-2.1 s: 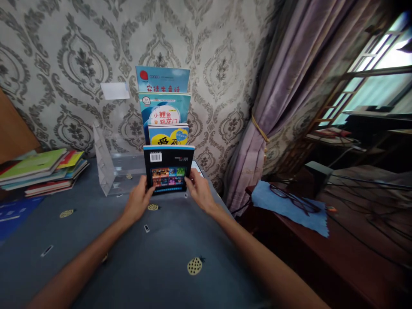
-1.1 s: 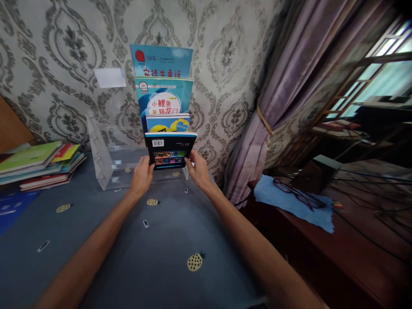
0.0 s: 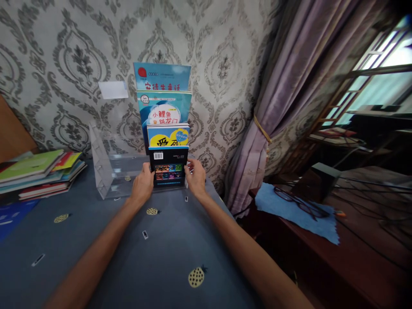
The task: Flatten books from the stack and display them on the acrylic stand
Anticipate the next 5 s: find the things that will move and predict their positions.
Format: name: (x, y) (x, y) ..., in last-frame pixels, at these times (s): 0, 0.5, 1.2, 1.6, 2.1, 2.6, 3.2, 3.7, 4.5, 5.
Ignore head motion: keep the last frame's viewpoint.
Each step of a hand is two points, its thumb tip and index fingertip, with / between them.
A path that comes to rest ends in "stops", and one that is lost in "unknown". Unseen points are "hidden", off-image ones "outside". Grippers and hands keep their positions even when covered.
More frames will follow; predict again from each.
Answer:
left hand: (153, 172)/(152, 168) (153, 173)/(151, 168) (153, 174)/(152, 171) (153, 174)/(151, 170) (155, 174)/(149, 169) (152, 173)/(148, 167) (151, 172)/(150, 174) (152, 172)/(149, 173) (140, 191)/(144, 184) (44, 174)/(33, 166)
right hand: (186, 167)/(185, 161) (185, 168)/(182, 168) (184, 168)/(180, 166) (185, 169)/(180, 167) (186, 169)/(182, 169) (189, 172)/(184, 166) (186, 175)/(182, 166) (181, 182)/(180, 169) (166, 199)/(157, 194) (162, 202)/(153, 205)

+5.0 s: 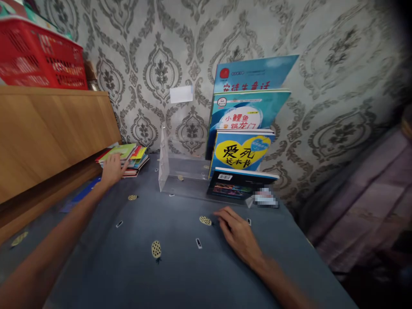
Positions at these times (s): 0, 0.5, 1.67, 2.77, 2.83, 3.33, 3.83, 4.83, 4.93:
thin blue notice booklet: (82, 194) (82, 194) hidden hidden hidden hidden hidden (156, 246) (156, 246)
right hand: (221, 218)/(209, 216) (221, 217)/(211, 217) (220, 218)/(210, 218) (220, 220)/(211, 217) (221, 220)/(211, 217) (221, 220)/(211, 217) (221, 218)/(210, 217) (171, 297)/(164, 274) (172, 296)/(165, 272)

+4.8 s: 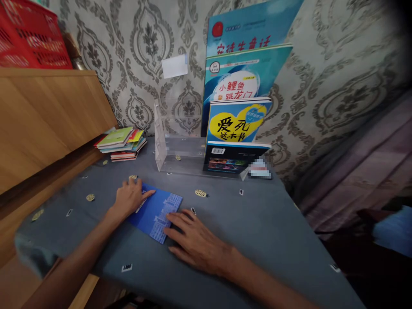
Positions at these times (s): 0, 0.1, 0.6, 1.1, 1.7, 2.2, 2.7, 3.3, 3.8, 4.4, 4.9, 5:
thin blue notice booklet: (153, 212) (153, 212) (187, 236) (210, 233) (212, 206) (210, 206) (218, 208) (215, 206) (214, 206) stops
left hand: (152, 190)/(139, 186) (153, 190)/(139, 185) (174, 199)/(170, 195) (190, 198)/(193, 190) (188, 184)/(190, 184) (191, 194)/(198, 190) (203, 197)/(210, 192) (244, 233)/(258, 237) (230, 209)/(233, 200) (186, 192)/(192, 186) stops
right hand: (169, 249)/(163, 234) (170, 249)/(164, 233) (174, 271)/(170, 232) (209, 220)/(198, 209) (193, 216)/(191, 202) (204, 210)/(211, 192) (246, 199)/(236, 188) (248, 198)/(237, 189) (242, 206)/(234, 193) (242, 206)/(232, 194) (186, 211)/(179, 203) (184, 215)/(176, 208)

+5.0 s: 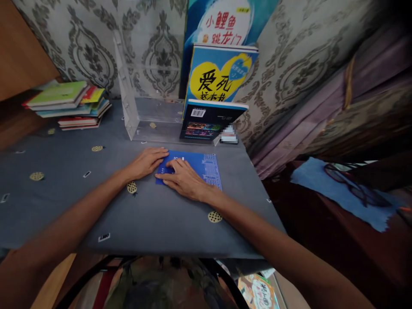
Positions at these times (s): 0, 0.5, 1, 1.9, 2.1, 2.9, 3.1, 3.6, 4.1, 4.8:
thin blue notice booklet: (189, 171) (189, 171) (187, 170) (182, 185) (180, 185) (182, 189) (182, 189) (186, 181) (194, 167) (209, 101)
left hand: (163, 160)/(170, 154) (163, 160)/(169, 155) (164, 160)/(169, 154) (172, 170)/(179, 168) (172, 169)/(177, 165) (168, 163)/(171, 155) (173, 163)/(171, 155) (180, 153)/(170, 150) (185, 163)/(181, 163) (187, 102)/(190, 100)
right hand: (163, 181)/(155, 176) (174, 191)/(165, 186) (214, 195)/(203, 188) (203, 190)/(201, 187) (184, 183)/(182, 174) (183, 176)/(187, 162) (184, 176)/(187, 162) (197, 168)/(201, 150) (212, 155)/(214, 158) (235, 101)/(228, 101)

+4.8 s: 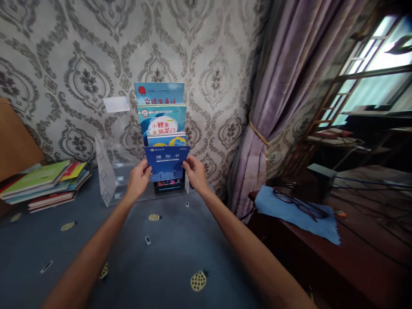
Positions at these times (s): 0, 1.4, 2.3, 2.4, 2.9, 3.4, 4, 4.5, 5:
thin blue notice booklet: (168, 164) (170, 174) (172, 177) stops
lime green book: (37, 177) (37, 177) (37, 177) (37, 177) (37, 177) (41, 174) (43, 175) (32, 190) (57, 235)
left hand: (151, 167)/(154, 165) (153, 177)/(151, 179) (156, 179)/(152, 174) (157, 179)/(152, 174) (137, 188)/(137, 183) (46, 181)/(46, 180) (50, 179)/(48, 183) (45, 211)/(57, 191) (66, 252)/(76, 237)
right hand: (184, 162)/(180, 162) (187, 170)/(183, 169) (189, 172)/(189, 176) (189, 172)/(189, 176) (191, 170)/(191, 167) unknown

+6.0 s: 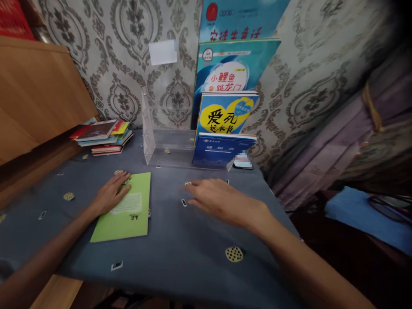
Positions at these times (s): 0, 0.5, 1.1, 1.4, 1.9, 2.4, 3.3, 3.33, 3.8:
lime green book: (126, 205) (175, 218) (199, 214) (199, 213) (199, 214) (198, 214) (201, 215) (201, 215) (204, 215)
left hand: (130, 185)/(130, 175) (175, 195)/(174, 181) (184, 186)/(192, 178) (185, 186)/(192, 177) (195, 192)/(199, 184) (187, 191)/(186, 182) (209, 193)/(217, 189) (210, 193)/(218, 191) (211, 215)/(225, 216)
right hand: (190, 200)/(190, 197) (183, 220)/(179, 218) (189, 199)/(184, 188) (190, 198)/(190, 182) (204, 196)/(204, 183) (206, 195)/(204, 183) (222, 176)/(213, 171) stops

